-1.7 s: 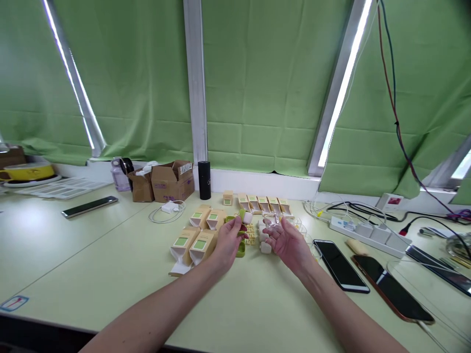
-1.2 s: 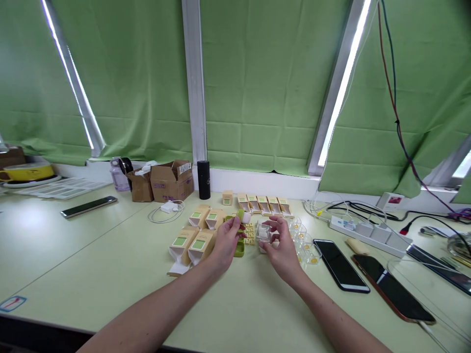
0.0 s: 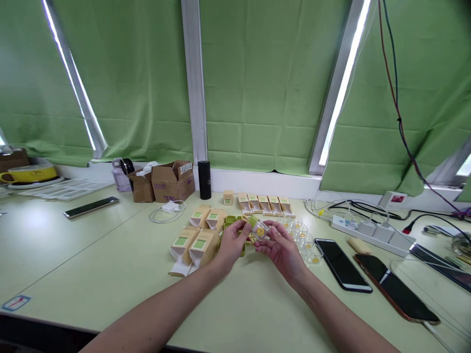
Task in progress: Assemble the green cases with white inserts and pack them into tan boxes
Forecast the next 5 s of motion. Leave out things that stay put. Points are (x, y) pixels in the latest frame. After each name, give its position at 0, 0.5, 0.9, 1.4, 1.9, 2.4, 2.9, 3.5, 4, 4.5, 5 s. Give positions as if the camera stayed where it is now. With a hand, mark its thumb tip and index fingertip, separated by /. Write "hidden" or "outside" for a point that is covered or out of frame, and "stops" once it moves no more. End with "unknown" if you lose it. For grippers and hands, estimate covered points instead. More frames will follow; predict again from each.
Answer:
green case lid with white insert: (253, 223) (257, 226) (262, 223) (261, 225) (261, 225) (264, 225) (260, 229) (260, 240) (261, 257) stops
clear plastic case base: (260, 230) (259, 232) (263, 229) (262, 231) (263, 231) (266, 231) (262, 235) (260, 247) (261, 265) stops
left hand: (254, 224)/(254, 228) (258, 227)/(258, 231) (261, 236)/(256, 220) (261, 235)/(257, 221) (257, 232)/(253, 218) (254, 227)/(254, 223) (263, 238)/(256, 219) (264, 254)/(262, 235) (265, 273)/(263, 255) (267, 265)/(263, 244) (239, 213)/(243, 205)
right hand: (272, 227)/(267, 225) (267, 232)/(267, 227) (269, 231)/(271, 218) (266, 232)/(267, 219) (270, 229)/(268, 219) (275, 225)/(270, 223) (267, 237)/(273, 218) (285, 222)/(286, 214) (280, 223)/(281, 217) (280, 222)/(280, 217) (275, 223)/(279, 219)

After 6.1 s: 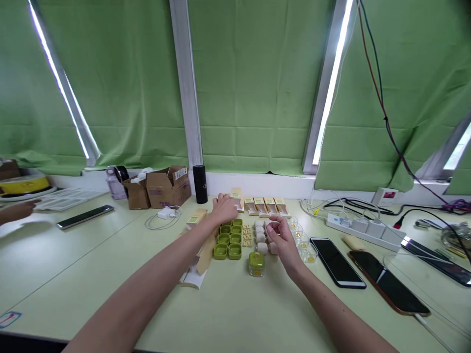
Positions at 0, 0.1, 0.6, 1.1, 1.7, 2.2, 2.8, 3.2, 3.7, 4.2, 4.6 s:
tan box with green label: (237, 199) (237, 198) (267, 214) (261, 232) (249, 236) (245, 221) (244, 223) (247, 226) (250, 226) stops
left hand: (236, 208)/(234, 206) (236, 211)/(235, 205) (248, 252)/(259, 231) (245, 231)/(252, 212) (239, 237)/(245, 233) (244, 236)/(238, 217) (242, 227)/(238, 214) (245, 228)/(242, 219) (249, 239)/(242, 216) (249, 238)/(248, 224) (250, 238)/(251, 224)
right hand: (268, 225)/(270, 220) (266, 225)/(269, 219) (266, 223)/(265, 218) (261, 236)/(266, 219) (269, 240)/(273, 221) (265, 246)/(268, 225) (262, 249)/(259, 227) (261, 250)/(255, 229) (265, 242)/(260, 222) stops

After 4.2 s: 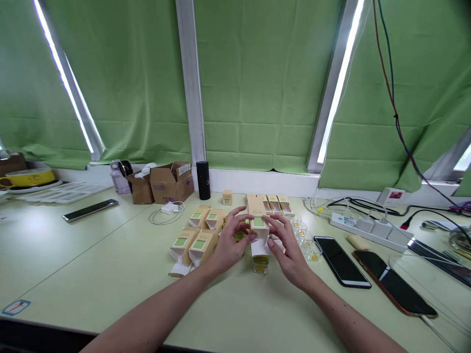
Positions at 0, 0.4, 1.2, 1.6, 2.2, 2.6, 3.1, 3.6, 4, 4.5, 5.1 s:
tan box with green label: (258, 222) (260, 224) (261, 226) (265, 224) (259, 227) (258, 227) (257, 228) (258, 227) (257, 227) (258, 222) (248, 217)
left hand: (254, 234)/(253, 220) (255, 234)/(256, 221) (257, 236)/(258, 223) (268, 260)/(260, 216) (258, 239)/(255, 218) (257, 238)/(253, 219) (256, 237)/(251, 219) (258, 235)/(252, 222) (257, 234)/(252, 225) (253, 234)/(254, 221) (250, 226)/(239, 208)
right hand: (271, 238)/(264, 219) (268, 238)/(264, 221) (268, 235)/(265, 224) (271, 233)/(269, 220) (270, 235)/(264, 222) (269, 237)/(262, 223) (268, 240)/(261, 225) (266, 239)/(261, 224) (266, 237)/(260, 227) (266, 239)/(260, 225) (264, 253)/(262, 226)

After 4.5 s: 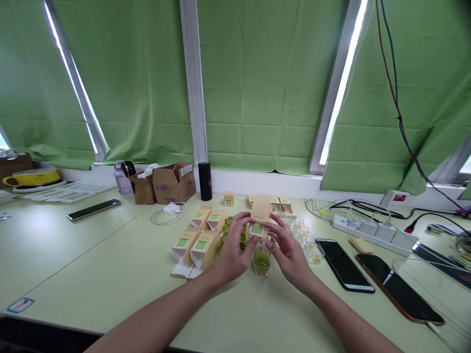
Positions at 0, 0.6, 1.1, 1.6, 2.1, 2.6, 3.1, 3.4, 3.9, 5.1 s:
green case lid with white insert: (262, 258) (262, 258) (262, 257) (265, 255) (280, 226) (285, 223) (280, 227) (272, 233) (272, 235) (260, 255)
clear plastic case base: (262, 269) (262, 269) (261, 268) (265, 265) (277, 232) (280, 227) (273, 230) (265, 236) (268, 238) (260, 263)
tan box with green label: (260, 224) (249, 219) (252, 225) (247, 249) (258, 262) (260, 266) (259, 266) (261, 264) (261, 266) (259, 269)
left hand: (255, 236)/(256, 223) (252, 227)/(241, 209) (251, 231)/(248, 213) (238, 252)/(245, 232) (250, 268)/(253, 245) (255, 255)/(256, 247) (255, 245)/(259, 237) (252, 248)/(256, 230) (249, 251)/(258, 230) (246, 254)/(258, 229)
right hand: (268, 241)/(262, 226) (266, 255)/(264, 227) (267, 266)/(264, 254) (272, 264)/(267, 250) (280, 232)/(282, 219) (287, 230)/(293, 214) (285, 235)/(293, 218) (277, 240)/(284, 223) (276, 239)/(280, 226) (268, 265)/(261, 256)

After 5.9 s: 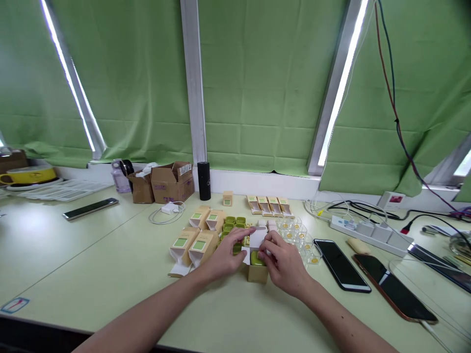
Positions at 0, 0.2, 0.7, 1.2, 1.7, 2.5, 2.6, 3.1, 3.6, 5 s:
left hand: (245, 254)/(257, 230) (245, 254)/(257, 231) (246, 253)/(257, 230) (245, 249)/(257, 230) (251, 251)/(255, 232) (253, 252)/(253, 234) (253, 252)/(253, 235) (253, 253)/(249, 237) (255, 252)/(253, 246) (251, 260)/(253, 264)
right hand: (264, 253)/(262, 256) (264, 253)/(262, 258) (272, 240)/(267, 247) (276, 237)/(274, 237) (277, 253)/(273, 237) (264, 249)/(268, 235) (262, 250)/(267, 235) (261, 250)/(265, 236) (264, 250)/(266, 240) (268, 264)/(268, 265)

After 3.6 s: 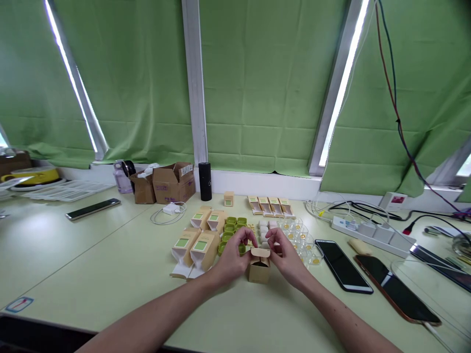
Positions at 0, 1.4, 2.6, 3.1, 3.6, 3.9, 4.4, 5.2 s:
tan box with green label: (259, 268) (259, 269) (264, 264) (264, 263) (264, 263) (264, 263) (263, 247) (232, 201)
left hand: (256, 252)/(255, 246) (252, 260)/(254, 265) (248, 246)/(250, 253) (252, 253)/(248, 265) (253, 254)/(248, 266) (259, 264)/(264, 242) (264, 252)/(273, 228) (235, 202)/(235, 195)
right hand: (266, 250)/(267, 241) (269, 265)/(269, 266) (282, 264)/(272, 251) (283, 252)/(272, 242) (284, 246)/(275, 236) (288, 245)/(278, 232) (286, 246)/(277, 231) (281, 246)/(273, 228)

